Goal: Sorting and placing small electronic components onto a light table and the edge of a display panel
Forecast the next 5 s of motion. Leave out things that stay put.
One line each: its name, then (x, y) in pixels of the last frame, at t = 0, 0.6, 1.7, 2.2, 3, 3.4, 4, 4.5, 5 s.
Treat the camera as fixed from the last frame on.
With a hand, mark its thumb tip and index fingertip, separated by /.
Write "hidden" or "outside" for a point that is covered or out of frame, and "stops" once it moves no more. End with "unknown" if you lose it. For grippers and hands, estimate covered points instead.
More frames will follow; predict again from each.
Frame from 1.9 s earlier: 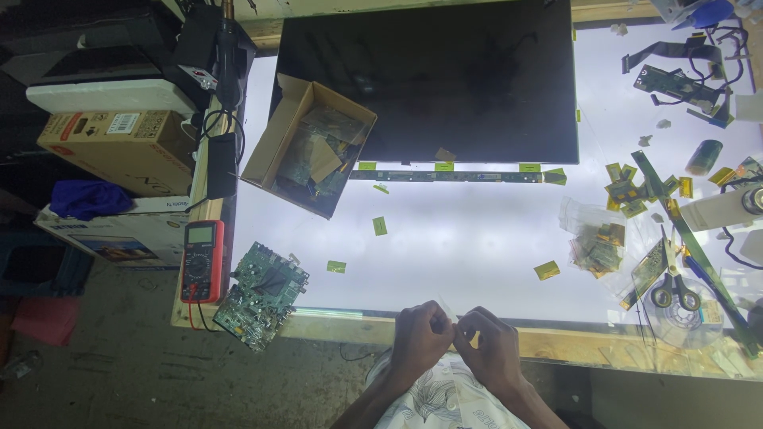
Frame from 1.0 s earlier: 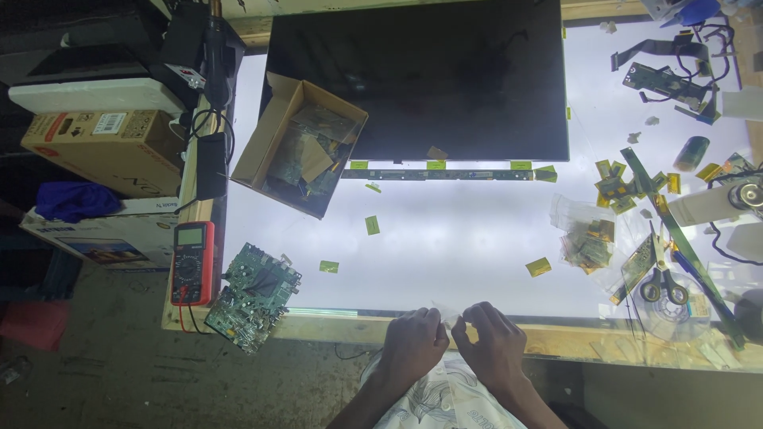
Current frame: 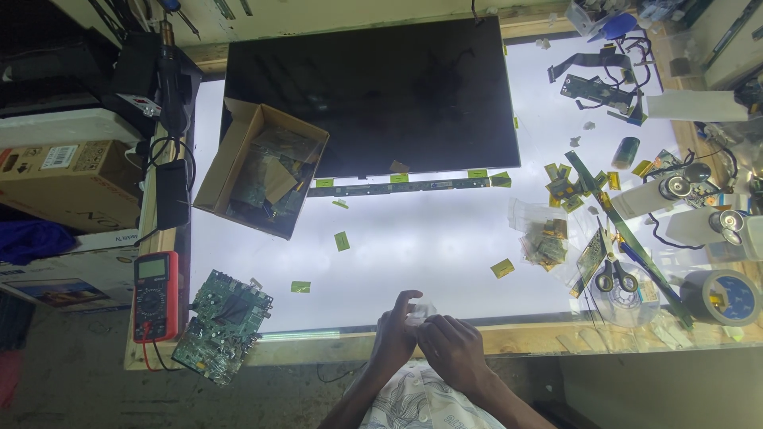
small clear plastic bag with blue writing: (421, 312) (422, 301) (427, 309) (438, 297) (440, 263) stops
green-yellow flex chip film: hidden (435, 295) (405, 310) (405, 312) (411, 308) (400, 303) (391, 311) (390, 312) (383, 312)
left hand: (413, 330)/(420, 297) (415, 307)/(411, 279) (406, 297)/(409, 295) (399, 293)/(413, 292) (405, 298)/(407, 295) (397, 301)/(401, 294) (390, 306)/(390, 310) (386, 307)/(391, 308) (382, 308)/(384, 311)
right hand: (422, 329)/(423, 335) (457, 296)/(444, 294) (423, 346)/(446, 272) (447, 303)/(450, 281) (422, 316)/(418, 310) (439, 307)/(438, 315) (447, 306)/(442, 316) stops

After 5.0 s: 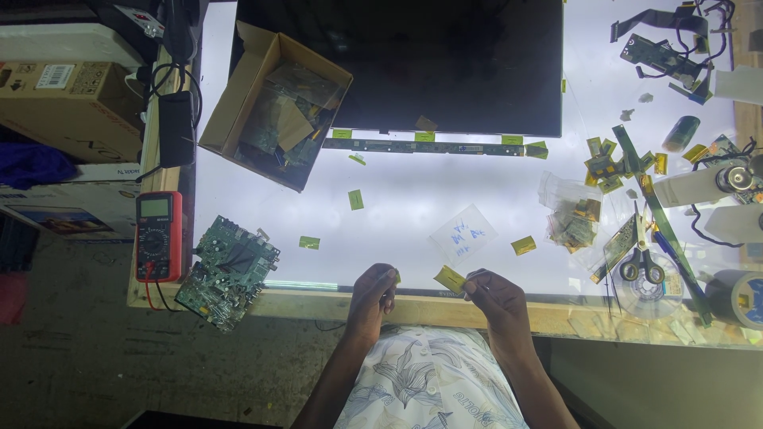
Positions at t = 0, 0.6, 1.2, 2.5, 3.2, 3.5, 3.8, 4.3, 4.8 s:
yellow flex chip film: (451, 279) (451, 280) (451, 279) (438, 279) (421, 272) (425, 282) (427, 282) (432, 280) (438, 278)
left hand: (395, 274)/(396, 277) (390, 273)/(399, 273) (394, 276)/(397, 273) (393, 276)/(399, 275) (411, 280)/(416, 279) (408, 278)/(411, 276) (414, 286)/(414, 284) (387, 277)/(403, 271) (399, 277)/(396, 268)
right hand: (466, 283)/(462, 293) (468, 283)/(463, 296) (468, 283)/(464, 296) (437, 286)/(438, 282) (433, 278)/(433, 283) (434, 282)/(436, 285) (439, 275)/(441, 282) (445, 275)/(445, 279) (453, 275)/(453, 281)

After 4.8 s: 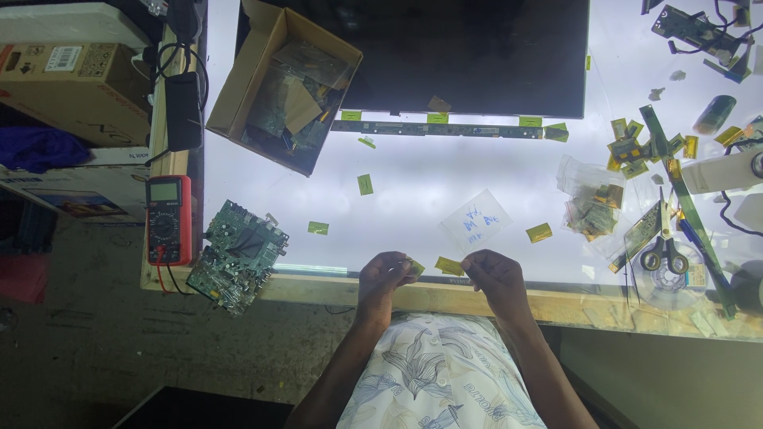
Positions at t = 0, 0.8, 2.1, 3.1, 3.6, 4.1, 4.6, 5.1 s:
green-yellow flex chip film: (414, 267) (423, 265) (451, 265) stops
left hand: (409, 264)/(406, 255) (414, 263)/(410, 258) (435, 274)/(437, 277) (436, 272)/(437, 275) (436, 273)/(435, 276) (434, 269)/(433, 273) (435, 270)/(434, 272) (440, 268)/(440, 269)
right hand: (465, 263)/(464, 270) (469, 260)/(469, 268) (467, 271)/(461, 271) (464, 281)/(460, 277) (461, 283)/(458, 280) (464, 283)/(457, 281) (468, 276)/(461, 277) (474, 280)/(468, 278)

